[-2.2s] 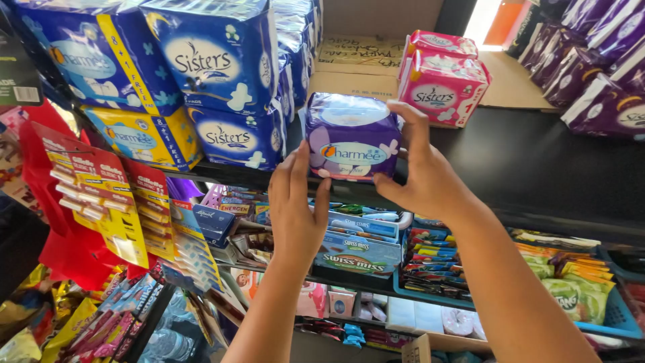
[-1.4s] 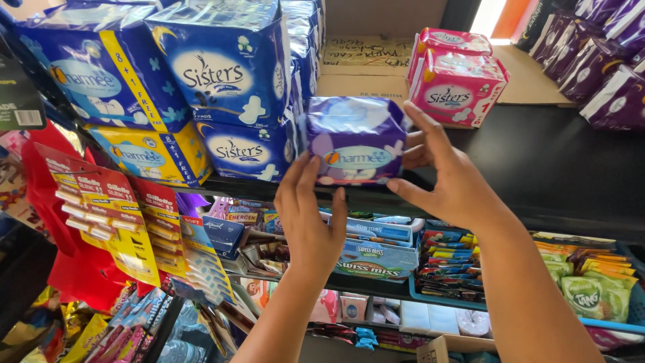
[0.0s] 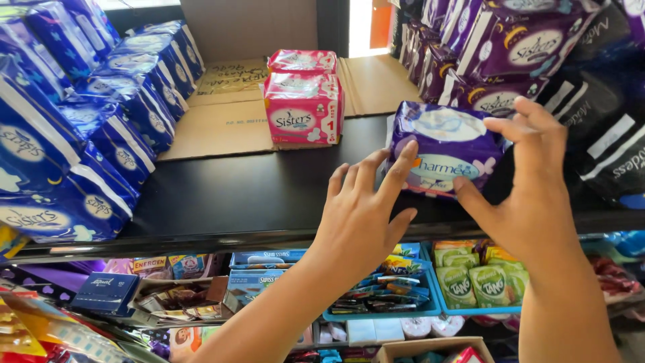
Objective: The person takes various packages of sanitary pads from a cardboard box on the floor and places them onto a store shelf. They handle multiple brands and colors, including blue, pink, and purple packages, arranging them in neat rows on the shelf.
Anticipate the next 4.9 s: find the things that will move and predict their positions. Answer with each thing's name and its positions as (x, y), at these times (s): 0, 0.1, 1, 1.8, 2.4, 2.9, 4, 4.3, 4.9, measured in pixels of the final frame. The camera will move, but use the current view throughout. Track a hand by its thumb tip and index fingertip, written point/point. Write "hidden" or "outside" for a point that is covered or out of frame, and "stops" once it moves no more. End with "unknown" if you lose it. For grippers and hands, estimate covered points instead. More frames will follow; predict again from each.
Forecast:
purple Charmee pad pack: (445, 151) (441, 151) (337, 149) (337, 149) (337, 149) (337, 149) (337, 149) hidden hidden
pink Sisters pad pack: (302, 110) (302, 110) (302, 110) (302, 110) (302, 110) (302, 110) (220, 144) (172, 159) (115, 169)
left hand: (412, 214)/(410, 143) (401, 211)/(397, 142) outside outside (46, 200)/(15, 172) (254, 148)/(246, 111) (204, 159)/(199, 133) (164, 193)/(156, 162) outside
right hand: (458, 178)/(492, 121) (453, 175)/(483, 121) (83, 172)/(33, 115) (6, 155)/outside (82, 135)/(18, 33) (271, 93)/(274, 48) (258, 156)/(247, 120) (227, 166)/(210, 123) (67, 198)/(60, 135)

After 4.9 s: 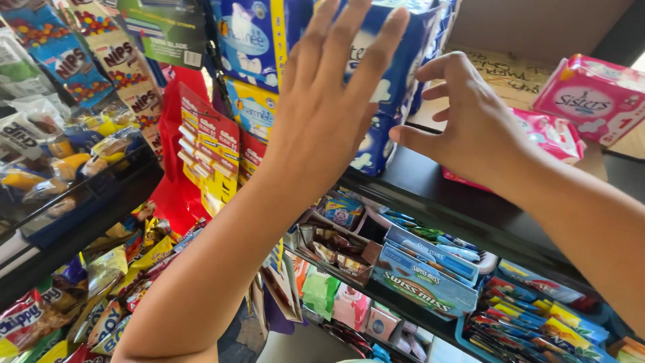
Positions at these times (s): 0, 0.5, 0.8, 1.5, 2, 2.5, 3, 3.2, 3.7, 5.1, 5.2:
blue Sisters pad pack: (391, 55) (382, 47) (434, 48) (537, 124) (493, 145) (429, 161) (429, 161) (429, 161) (429, 161) (436, 144) (400, 140)
blue Sisters pad pack: (375, 146) (375, 146) (375, 146) (375, 146) (375, 146) (354, 124) (348, 121) (342, 96) outside (350, 3) (350, 3)
left hand: (367, 103)/(394, 22) (366, 103)/(380, 18) (390, 102)/(405, 13) (455, 166)/(522, 120) (410, 177)/(427, 125) (349, 149)/(336, 96) (349, 149)/(335, 111) (348, 133)/(330, 96) (399, 85)/(397, 20) (399, 177)/(375, 121) (367, 170)/(338, 122)
right hand: (392, 136)/(424, 75) (390, 85)/outside (433, 83)/(502, 2) (542, 174)/(588, 107) (480, 170)/(500, 96) (374, 156)/(392, 100) (370, 153)/(388, 109) (378, 125)/(393, 78) outside (455, 178)/(460, 112) (426, 169)/(426, 108)

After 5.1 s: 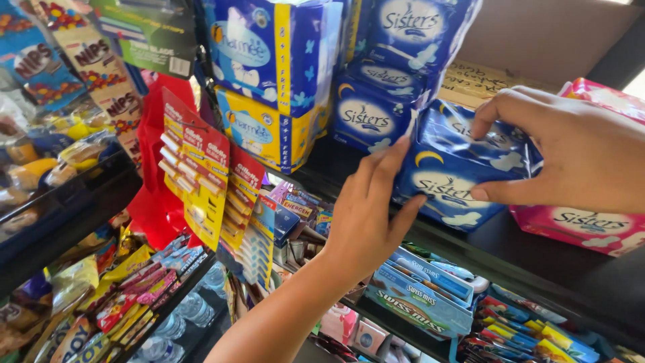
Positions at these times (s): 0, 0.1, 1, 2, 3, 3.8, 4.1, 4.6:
blue Sisters pad pack: (464, 166) (428, 163) (345, 130) (405, 161) stops
blue Sisters pad pack: (418, 30) (418, 30) (418, 30) outside outside outside stops
left hand: (420, 197)/(400, 140) (388, 190)/(364, 140) (359, 176)/(333, 142) (440, 60)/(439, 29) (472, 54)/(444, 28) (502, 75)/(468, 75) (532, 102)/(505, 77) (577, 171)/(614, 123)
right hand: (473, 199)/(478, 132) (447, 191)/(449, 128) (384, 135)/(387, 81) outside (462, 3)/outside (516, 66)/(520, 51) (541, 83)/(542, 61) (573, 95)/(566, 73)

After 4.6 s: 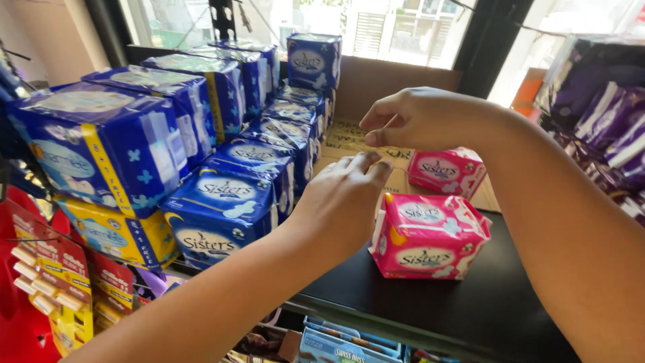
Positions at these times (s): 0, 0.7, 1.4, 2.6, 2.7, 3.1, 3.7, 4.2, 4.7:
pink Sisters pad pack: (428, 237) (429, 227) (410, 192) (262, 143) (254, 146) (260, 145) (266, 150) (252, 150) (252, 150)
left hand: (375, 203)/(385, 165) (428, 253)/(410, 173) (404, 213)/(359, 146) (254, 228)/(221, 201) (252, 233)/(213, 197) (259, 237)/(217, 200) (269, 245)/(228, 209) (366, 263)/(379, 226) (489, 171)/(501, 119)
right hand: (364, 147)/(367, 129) (458, 258)/(433, 185) (432, 218)/(454, 142) (269, 189)/(283, 153) (257, 189)/(282, 168) (261, 207)/(279, 175) (264, 216)/(285, 180) (368, 186)/(378, 174) (485, 178)/(504, 172)

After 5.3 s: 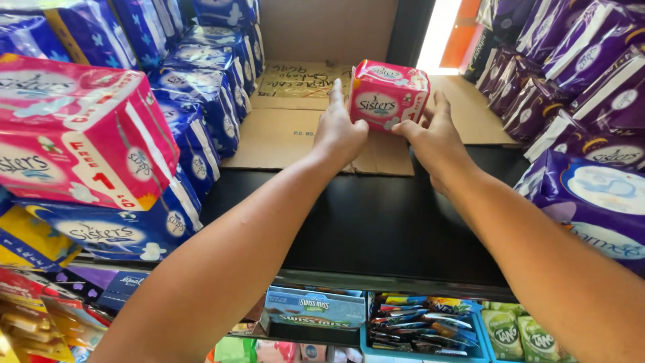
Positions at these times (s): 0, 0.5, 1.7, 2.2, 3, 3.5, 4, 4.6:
pink Sisters pad pack: (81, 131) (81, 131) (81, 131) (81, 131) (81, 131) (81, 131) (81, 131) (146, 147)
pink Sisters pad pack: (389, 96) (384, 101) (386, 80) (381, 83) (401, 92) (396, 66) (278, 93) (154, 77)
left hand: (362, 121)/(333, 79) (365, 121)/(342, 90) (357, 105)/(341, 88) (343, 95)/(342, 82) (354, 66)/(365, 62) (377, 72)/(359, 58) (216, 142)/(211, 89) (23, 151)/(23, 102)
right hand: (399, 126)/(441, 91) (405, 119)/(417, 98) (430, 120)/(442, 76) (425, 124)/(428, 76) (458, 81)/(430, 77) (412, 104)/(422, 86) (322, 133)/(346, 106) (187, 130)/(210, 108)

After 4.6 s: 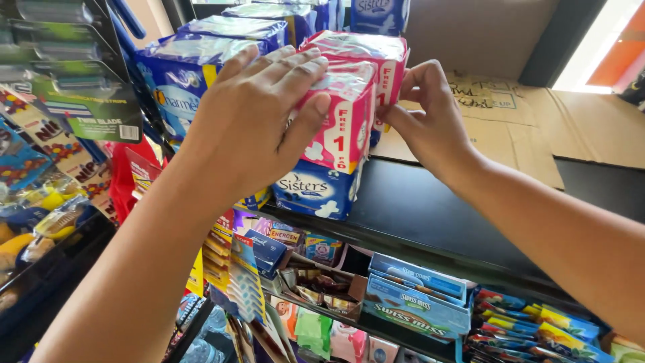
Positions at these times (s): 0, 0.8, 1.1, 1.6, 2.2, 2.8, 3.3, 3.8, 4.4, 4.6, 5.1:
pink Sisters pad pack: (365, 61) (332, 55) (324, 54) (320, 47) (320, 47) (320, 47) hidden hidden hidden hidden hidden
left hand: (321, 101)/(316, 65) (354, 128)/(313, 62) (351, 129)/(314, 68) (372, 164)/(369, 95) (482, 247)/(510, 211) outside outside outside outside outside outside
right hand: (377, 109)/(401, 92) (371, 125)/(372, 74) (373, 126)/(366, 81) (388, 164)/(393, 94) (498, 234)/(522, 186) outside outside outside outside outside outside

